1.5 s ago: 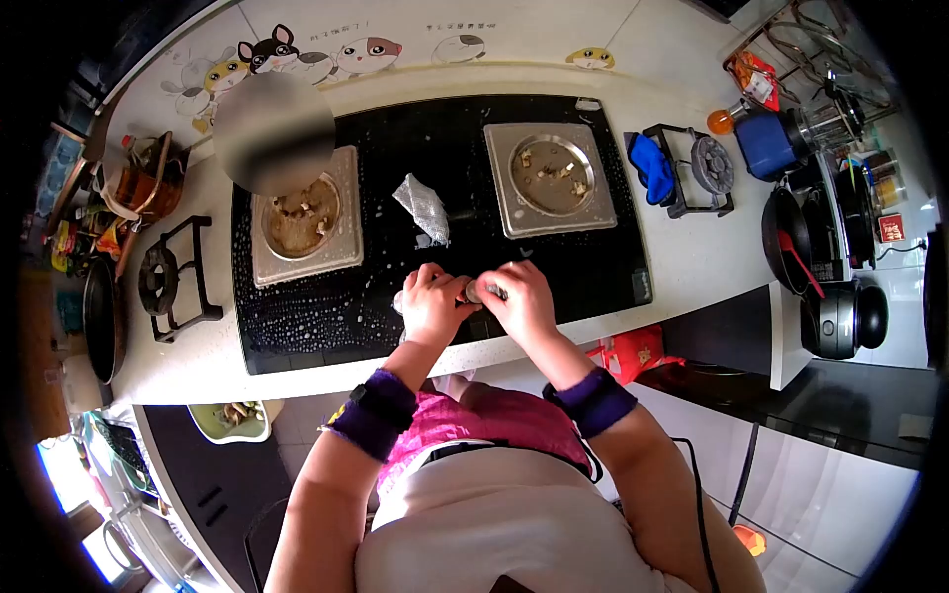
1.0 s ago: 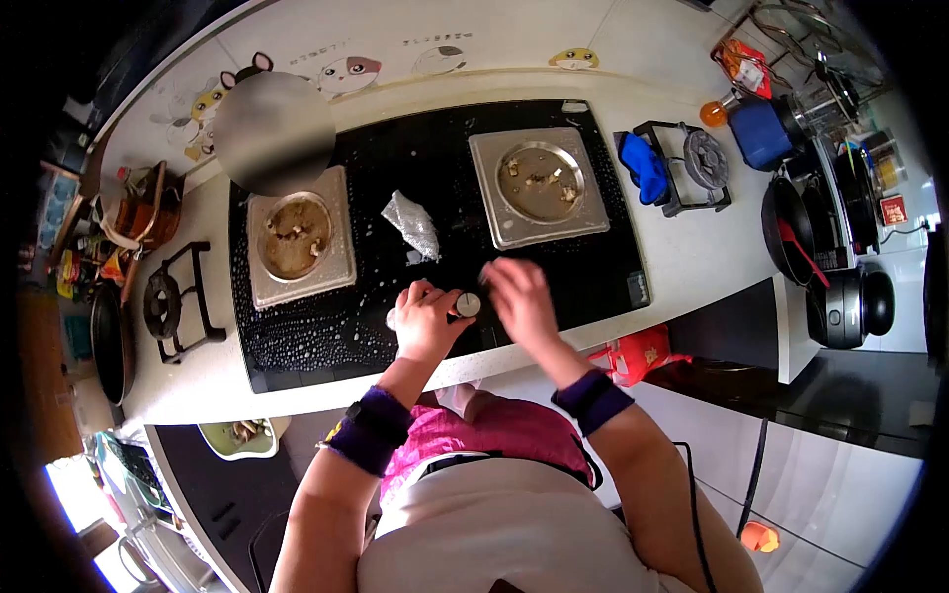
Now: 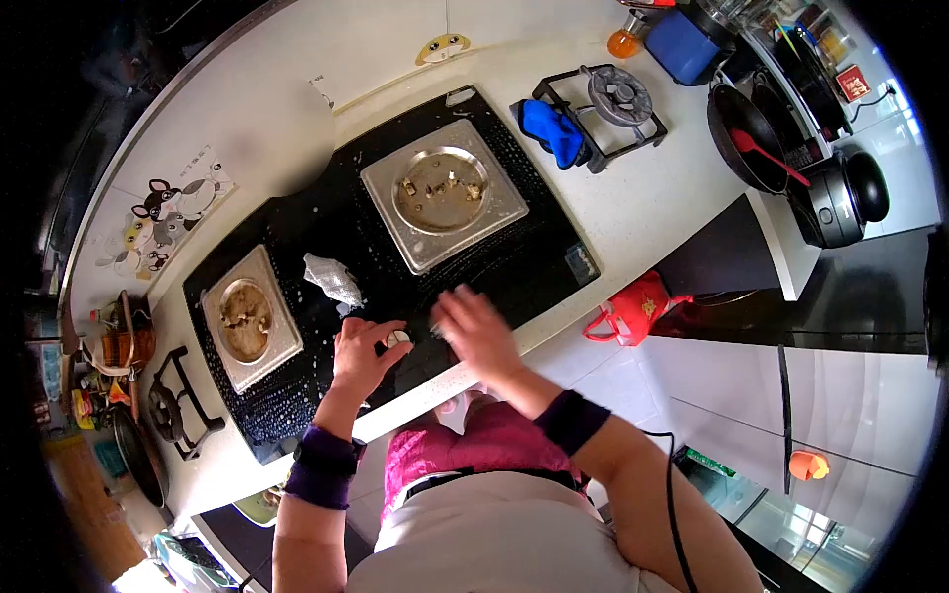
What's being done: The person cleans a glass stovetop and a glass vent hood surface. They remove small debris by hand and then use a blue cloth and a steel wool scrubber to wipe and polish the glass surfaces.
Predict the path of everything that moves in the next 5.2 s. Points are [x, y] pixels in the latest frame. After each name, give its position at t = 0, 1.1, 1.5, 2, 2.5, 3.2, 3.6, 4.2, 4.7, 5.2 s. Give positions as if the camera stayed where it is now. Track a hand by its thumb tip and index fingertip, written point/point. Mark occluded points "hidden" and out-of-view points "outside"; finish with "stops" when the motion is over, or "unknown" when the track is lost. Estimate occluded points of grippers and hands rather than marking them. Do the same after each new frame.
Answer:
steel wool scrubber: [442, 319] [502, 272] [433, 294] [420, 339] [402, 343] [398, 348] [401, 340] [398, 340] [416, 344] [405, 335]
right hand: [450, 330]/[440, 307] [507, 284]/[496, 257] [443, 307]/[428, 285] [409, 345]/[407, 338] [392, 344]/[391, 343] [388, 348]/[388, 348] [392, 340]/[391, 339] [386, 341]/[389, 341] [402, 346]/[402, 345] [392, 333]/[395, 331]

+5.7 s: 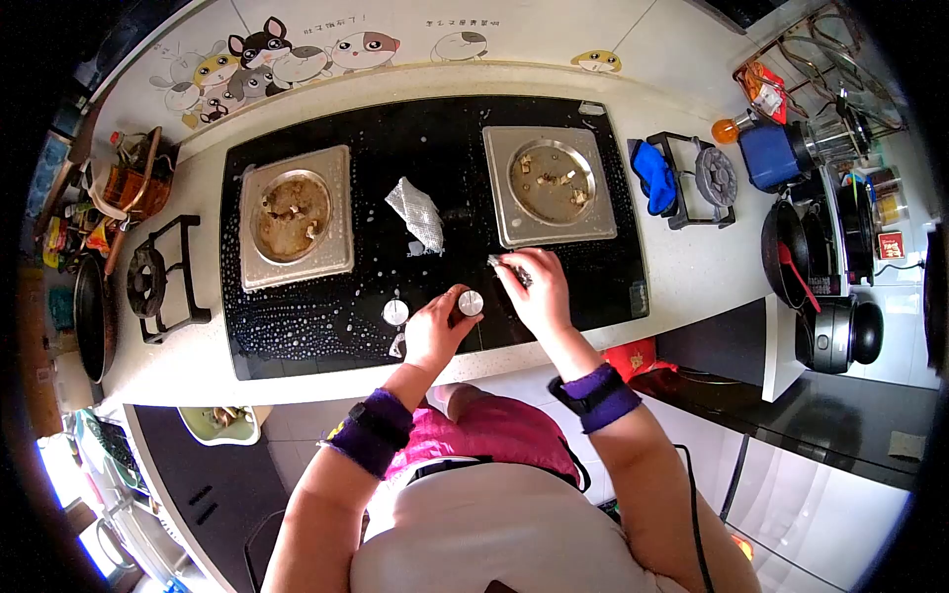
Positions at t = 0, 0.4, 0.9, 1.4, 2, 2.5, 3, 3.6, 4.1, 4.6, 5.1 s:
steel wool scrubber: [512, 270] [459, 217] [453, 215] [452, 246] [483, 260] [421, 259] [414, 282] [422, 147] [383, 139] [339, 157] [393, 196]
silver-white cleaning cloth: [415, 213] [415, 213] [415, 213] [415, 238] [404, 239] [364, 217] [351, 238] stops
left hand: [479, 316]/[466, 288] [468, 291]/[467, 285] [451, 343]/[457, 314] [434, 368]/[438, 328] [477, 313]/[445, 261] [367, 262]/[383, 232] [352, 283]/[370, 251] [382, 286]/[378, 244] [383, 286]/[372, 243] stops
right hand: [502, 267]/[506, 261] [466, 233]/[455, 202] [463, 234]/[450, 206] [465, 266]/[446, 240] [496, 279]/[477, 255] [437, 263]/[412, 273] [427, 289]/[416, 297] [430, 163]/[413, 150] [392, 158]/[376, 141] [346, 186]/[326, 159] [403, 231]/[381, 203]

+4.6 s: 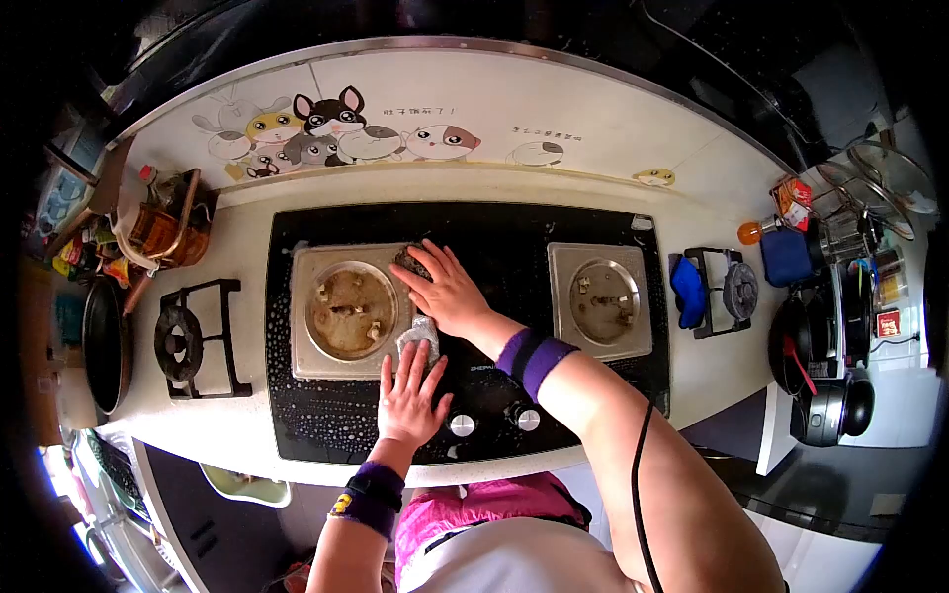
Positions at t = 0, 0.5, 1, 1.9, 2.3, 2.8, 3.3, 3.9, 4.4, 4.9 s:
steel wool scrubber: [411, 262] [464, 311] [498, 294] [351, 216] [374, 216] [389, 213] [366, 215] [605, 215] [648, 235] [646, 224]
right hand: [415, 293]/[398, 264] [470, 346]/[454, 319] [495, 339]/[485, 305] [355, 244]/[341, 218] [381, 246]/[363, 220] [391, 246]/[377, 217] [365, 247]/[354, 218] [588, 236]/[596, 207] [639, 258]/[642, 232] [635, 244]/[638, 220]

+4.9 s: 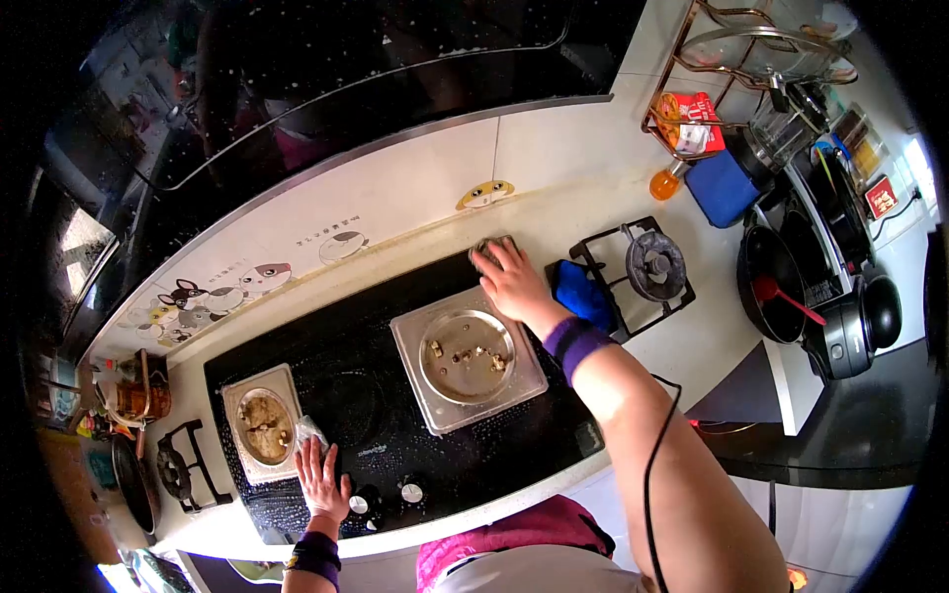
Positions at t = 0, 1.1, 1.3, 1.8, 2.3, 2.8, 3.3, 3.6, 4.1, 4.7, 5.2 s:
steel wool scrubber: [488, 254] [528, 396] [497, 440] [538, 440] [553, 392] [534, 344] [533, 338] [507, 280] [461, 460] [447, 472] [466, 479]
left hand: [345, 480]/[332, 446] [340, 477]/[329, 447] [333, 476]/[331, 452] [332, 476]/[331, 453] [332, 478]/[334, 452] [333, 478]/[334, 450] [334, 478]/[334, 448] [335, 478]/[333, 448] [334, 478]/[332, 454] [336, 492]/[335, 468] [336, 491]/[335, 465]
right hand: [482, 281]/[477, 254] [516, 424]/[517, 394] [504, 463]/[492, 441] [532, 462]/[532, 439] [538, 413]/[543, 386] [520, 370]/[524, 340] [525, 365]/[520, 337] [504, 304]/[500, 277] [461, 486]/[450, 463] [450, 493]/[435, 475] [465, 501]/[453, 482]

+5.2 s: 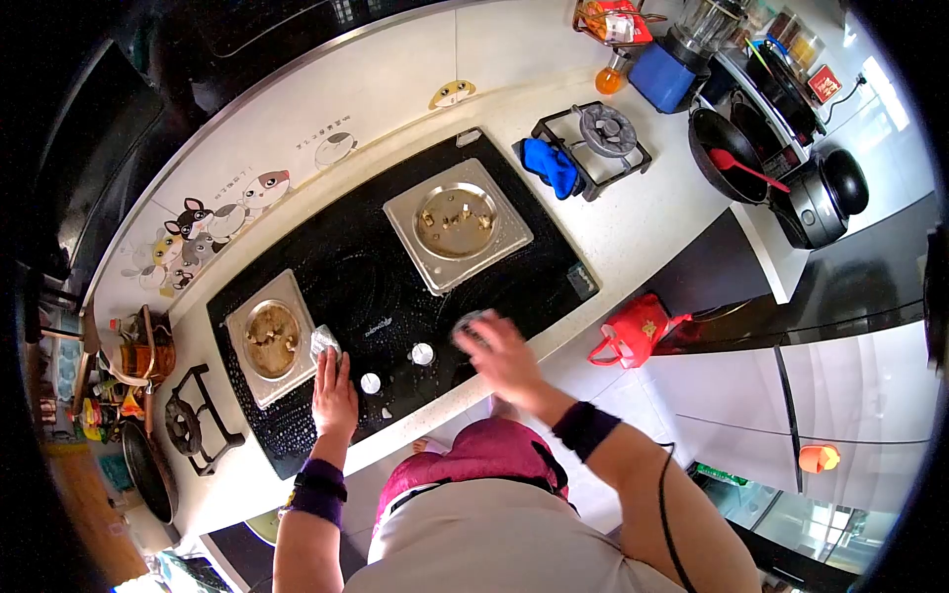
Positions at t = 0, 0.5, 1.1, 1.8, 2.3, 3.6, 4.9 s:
steel wool scrubber: [473, 329] [495, 327] [460, 364] [381, 349] [377, 348] [324, 380] [262, 456]
silver-white cleaning cloth: [325, 347] [325, 343] [330, 338] [335, 318] stops
left hand: [346, 383]/[343, 352] [347, 383]/[344, 354] [340, 382]/[342, 354] [343, 361]/[351, 343] [344, 418]/[347, 400] [270, 485]/[262, 470] [281, 493]/[262, 473]
right hand: [476, 356]/[461, 333] [497, 354]/[483, 329] [460, 386]/[452, 358] [389, 375]/[380, 348] [387, 373]/[375, 347] [326, 403]/[309, 379] [279, 471]/[257, 462]

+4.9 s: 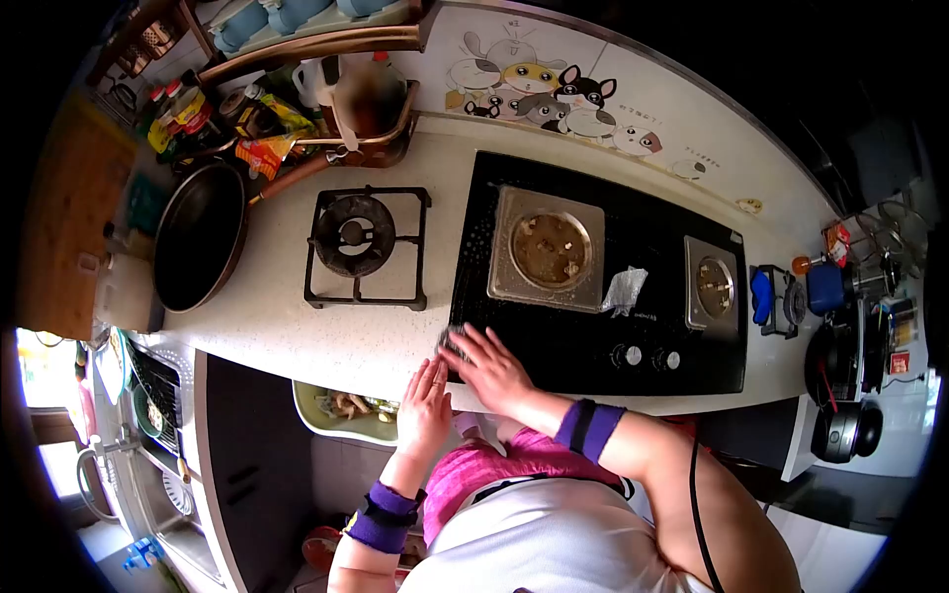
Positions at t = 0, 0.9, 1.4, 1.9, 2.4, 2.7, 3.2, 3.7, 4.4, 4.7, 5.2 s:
steel wool scrubber: [454, 344] [484, 152] [492, 158] [481, 190] [477, 273] [503, 298] [561, 319] [569, 328] [593, 376] [608, 381] [702, 362]
left hand: [446, 396]/[446, 363] [497, 360]/[463, 317] [499, 360]/[465, 317] [486, 369]/[464, 323] [470, 383]/[464, 351] [469, 382]/[466, 351] [467, 382]/[465, 351] [464, 382]/[463, 351] [505, 385]/[500, 352] [509, 382]/[513, 351] [545, 366]/[557, 338]
right hand: [463, 371]/[442, 346] [469, 173]/[470, 146] [472, 179]/[481, 149] [463, 217]/[470, 183] [474, 306]/[471, 270] [494, 332]/[496, 293] [544, 344]/[554, 308] [561, 353]/[566, 321] [587, 400]/[587, 373] [604, 402]/[604, 380] [693, 379]/[702, 360]

